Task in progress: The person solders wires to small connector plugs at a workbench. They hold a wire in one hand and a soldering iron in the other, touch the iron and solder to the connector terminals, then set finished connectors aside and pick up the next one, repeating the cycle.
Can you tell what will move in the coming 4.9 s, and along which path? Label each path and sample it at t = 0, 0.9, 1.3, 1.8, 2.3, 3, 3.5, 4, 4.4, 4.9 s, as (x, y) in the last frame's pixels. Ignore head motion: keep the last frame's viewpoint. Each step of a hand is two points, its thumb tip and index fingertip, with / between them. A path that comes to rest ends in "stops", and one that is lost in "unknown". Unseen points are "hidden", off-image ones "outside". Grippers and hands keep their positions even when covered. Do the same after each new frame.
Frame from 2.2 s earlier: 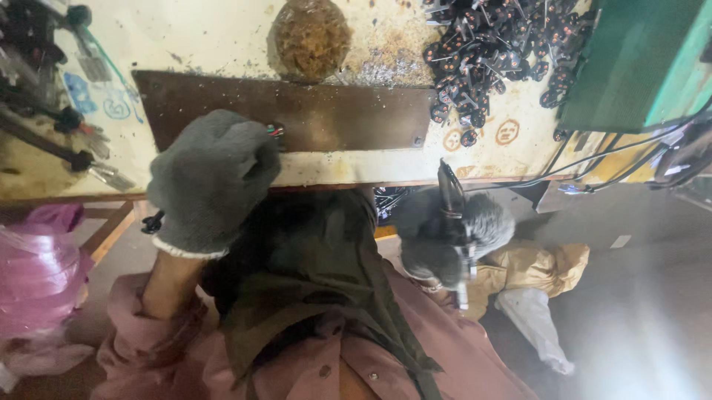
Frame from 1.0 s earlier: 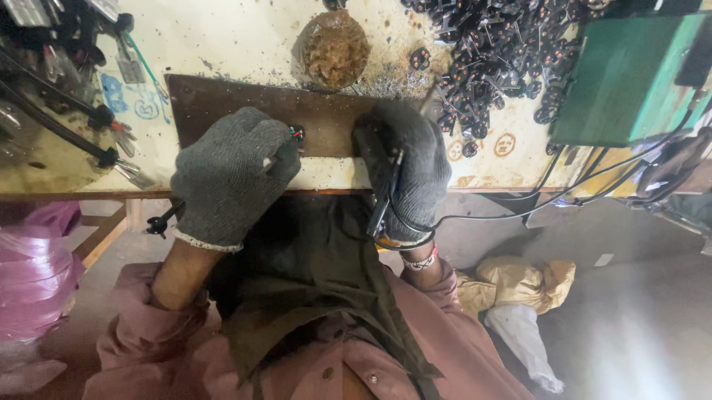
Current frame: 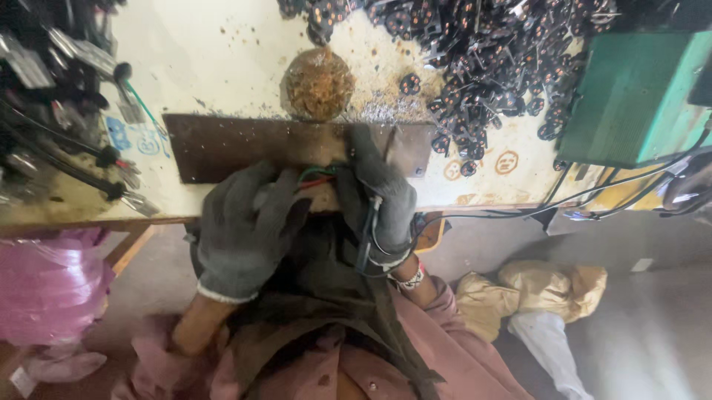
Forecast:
soldering iron with blue handle: (376, 202) (401, 188) (394, 193) (419, 211) (381, 206) (379, 201) (370, 207) (392, 216) (397, 205) (392, 204)
black cable with red and green wires: hidden hidden hidden (307, 224) (285, 215) (284, 212) (278, 208) (283, 219) (288, 226) (297, 223)
left hand: (290, 198)/(285, 176) outside outside (307, 240)/(308, 205) (297, 214)/(298, 195) (290, 214)/(288, 201) (291, 208)/(293, 201) (298, 214)/(294, 207) (303, 220)/(301, 209) (316, 225)/(315, 213)
right hand: (351, 179)/(360, 154) (369, 159)/(367, 146) (363, 168)/(364, 158) (427, 180)/(397, 169) (349, 192)/(363, 177) (325, 205)/(336, 182) (326, 201)/(327, 189) (329, 224)/(351, 186) (346, 202)/(354, 186) (344, 217)/(373, 177)

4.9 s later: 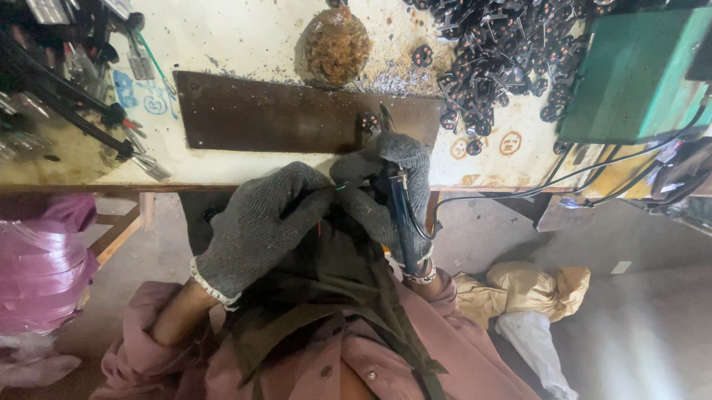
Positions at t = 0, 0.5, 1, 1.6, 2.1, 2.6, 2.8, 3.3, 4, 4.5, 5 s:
soldering iron with blue handle: (397, 183) (405, 189) (379, 196) (406, 191) (413, 192) (408, 171) (384, 174) (393, 179) (371, 204) stops
black cable with red and green wires: (303, 200) (305, 203) (294, 189) (299, 200) (294, 159) (271, 151) (276, 159) (284, 160) (293, 162) (301, 161) (301, 164)
small round black connector plug: (368, 122) (368, 122) (368, 122) (368, 122) (366, 127) (361, 130) (343, 134) (328, 132) stops
left hand: (324, 199)/(322, 188) (326, 205)/(329, 187) (311, 178)/(314, 172) (329, 198)/(329, 185) (328, 143)/(316, 138) (299, 135)/(288, 132) (299, 149)/(290, 141) (311, 150)/(305, 139) (319, 156)/(310, 141) (324, 150)/(315, 147) (322, 151)/(316, 147)
right hand: (349, 197)/(379, 156) (354, 194)/(386, 154) (341, 201)/(371, 160) (354, 188)/(375, 165) (371, 162)/(393, 150) (369, 148)/(376, 122) (343, 155)/(368, 120) (350, 167)/(361, 152) (352, 193)/(360, 181) (355, 199)/(360, 176) (356, 196)/(361, 174)

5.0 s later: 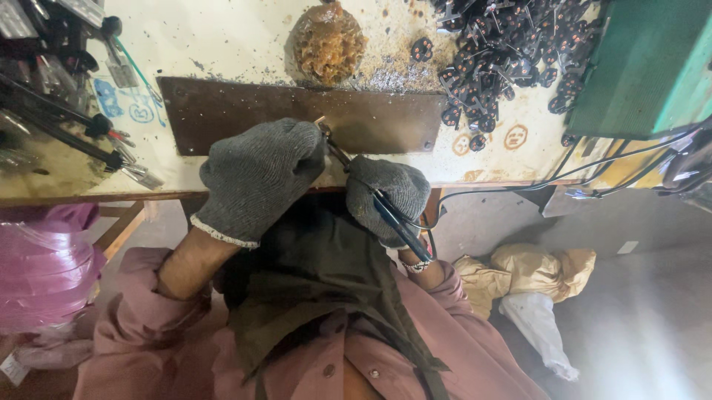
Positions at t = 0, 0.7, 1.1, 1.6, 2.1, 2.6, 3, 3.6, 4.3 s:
soldering iron with blue handle: (373, 194) (368, 199) (368, 202) (469, 202) (395, 176) (398, 187) (372, 216) (391, 184) (392, 185)
left hand: (318, 150)/(311, 147) (316, 157)/(310, 147) (316, 162)/(307, 153) (310, 154)/(304, 150) (326, 157)/(316, 151) (325, 144)/(307, 146) (326, 134)/(312, 141) (319, 177)/(320, 167) (319, 164)/(317, 162)
right hand: (356, 191)/(361, 168) (345, 189)/(355, 178) (348, 192)/(356, 182) (419, 177)/(434, 159) (374, 156)/(375, 143) (340, 159)/(363, 140) (335, 180)/(347, 175) (352, 188)/(370, 162) (348, 177)/(355, 160)

